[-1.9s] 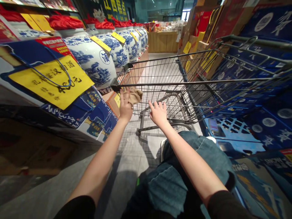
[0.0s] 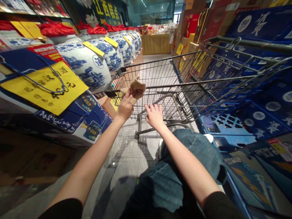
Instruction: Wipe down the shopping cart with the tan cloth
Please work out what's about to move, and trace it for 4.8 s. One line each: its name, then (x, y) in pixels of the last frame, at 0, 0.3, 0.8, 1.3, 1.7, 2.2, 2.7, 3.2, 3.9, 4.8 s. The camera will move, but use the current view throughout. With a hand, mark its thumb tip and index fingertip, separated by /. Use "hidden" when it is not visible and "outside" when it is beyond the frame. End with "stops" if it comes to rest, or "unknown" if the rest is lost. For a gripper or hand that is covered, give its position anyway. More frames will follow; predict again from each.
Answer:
tan cloth: (136, 88) (147, 101) (150, 95) (152, 92) (160, 94) (169, 99) (171, 95) (177, 92) (174, 104) (190, 96)
left hand: (132, 103)/(139, 96) (139, 108)/(147, 105) (142, 102)/(151, 100) (144, 102)/(152, 99) (152, 104)/(161, 99) (161, 111)/(170, 107) (162, 106)/(168, 92) (174, 84)/(175, 82) (161, 87)/(161, 83) (161, 89)/(162, 84)
right hand: (147, 115)/(145, 104) (148, 115)/(145, 105) (150, 113)/(147, 109) (178, 102)/(179, 93) (169, 100)/(169, 93) (173, 99)/(173, 95) (171, 99)/(172, 92) (176, 100)/(172, 92) (175, 107)/(172, 104) (188, 99)/(189, 95)

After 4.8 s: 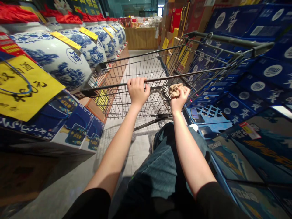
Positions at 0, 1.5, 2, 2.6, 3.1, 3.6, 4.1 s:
tan cloth: (175, 91) (186, 85) (175, 90) (174, 94) (174, 93) (181, 85) (182, 89)
left hand: (147, 85)/(148, 80) (146, 85)/(147, 81) (146, 84)/(148, 80) (172, 79)/(172, 77) (167, 78)/(167, 79) (159, 76)/(159, 79) (157, 77)/(157, 81)
right hand: (174, 94)/(174, 90) (189, 85)/(188, 81) (176, 90)/(175, 87) (173, 97)/(172, 93) (178, 95)/(176, 92) (185, 91)/(184, 82) (185, 94)/(185, 82)

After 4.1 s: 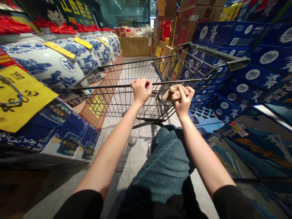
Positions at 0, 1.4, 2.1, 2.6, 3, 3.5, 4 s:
tan cloth: (173, 93) (174, 98) (168, 109) (162, 116) (159, 118) (166, 111) (169, 105)
left hand: (150, 83)/(150, 87) (149, 83)/(149, 86) (153, 105)/(155, 96) (152, 112)/(156, 103) (154, 114)/(157, 105) stops
right hand: (177, 97)/(176, 86) (178, 104)/(176, 97) (174, 109)/(169, 103) (166, 117)/(163, 116) (163, 120)/(163, 119) (169, 114)/(168, 113) (173, 109)/(169, 106)

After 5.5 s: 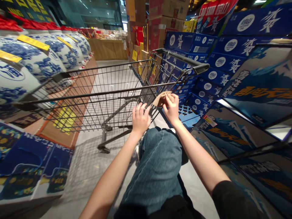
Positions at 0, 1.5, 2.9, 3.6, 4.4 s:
tan cloth: (161, 99) (177, 83) (157, 112) (158, 109) (152, 112)
left hand: (148, 114)/(150, 107) (153, 101)/(153, 93) (147, 119)/(150, 109) (148, 117)/(150, 108) (137, 116)/(140, 109)
right hand: (165, 103)/(163, 94) (177, 91)/(176, 84) (161, 114)/(158, 109) (162, 108)/(159, 104) (155, 114)/(150, 110)

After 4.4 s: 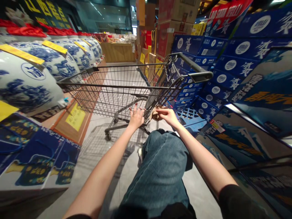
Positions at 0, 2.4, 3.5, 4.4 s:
tan cloth: (156, 114) (145, 79) (94, 84) (67, 78)
black wire shopping cart: (137, 92) (116, 91) (114, 89) (94, 91)
left hand: (142, 117)/(145, 110) (142, 100)/(136, 93) (116, 95)/(109, 82) (62, 95)/(56, 84)
right hand: (160, 116)/(154, 112) (141, 84)/(146, 87) (95, 83)/(95, 80) (66, 69)/(41, 54)

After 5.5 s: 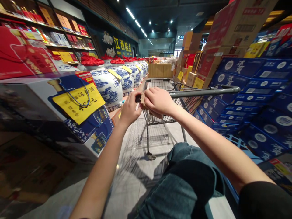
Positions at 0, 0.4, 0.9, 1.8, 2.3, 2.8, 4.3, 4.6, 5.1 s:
tan cloth: (150, 106) (149, 104) (159, 107) (164, 107) (163, 108) (161, 105) (186, 105) (197, 107) (191, 106)
left hand: (142, 104)/(143, 95) (137, 100)/(141, 94) (141, 90)/(143, 91) (126, 93)/(125, 97) (146, 90)/(140, 98) (145, 91)/(140, 98) (143, 92)/(140, 97) (140, 92)/(137, 98) (138, 92)/(135, 99)
right hand: (146, 98)/(146, 97) (140, 97)/(143, 96) (154, 91)/(156, 95) (161, 93)/(163, 99) (158, 92)/(160, 98) (157, 92)/(159, 98) (187, 93)/(185, 98) (198, 95)/(195, 99) (193, 95)/(190, 99)

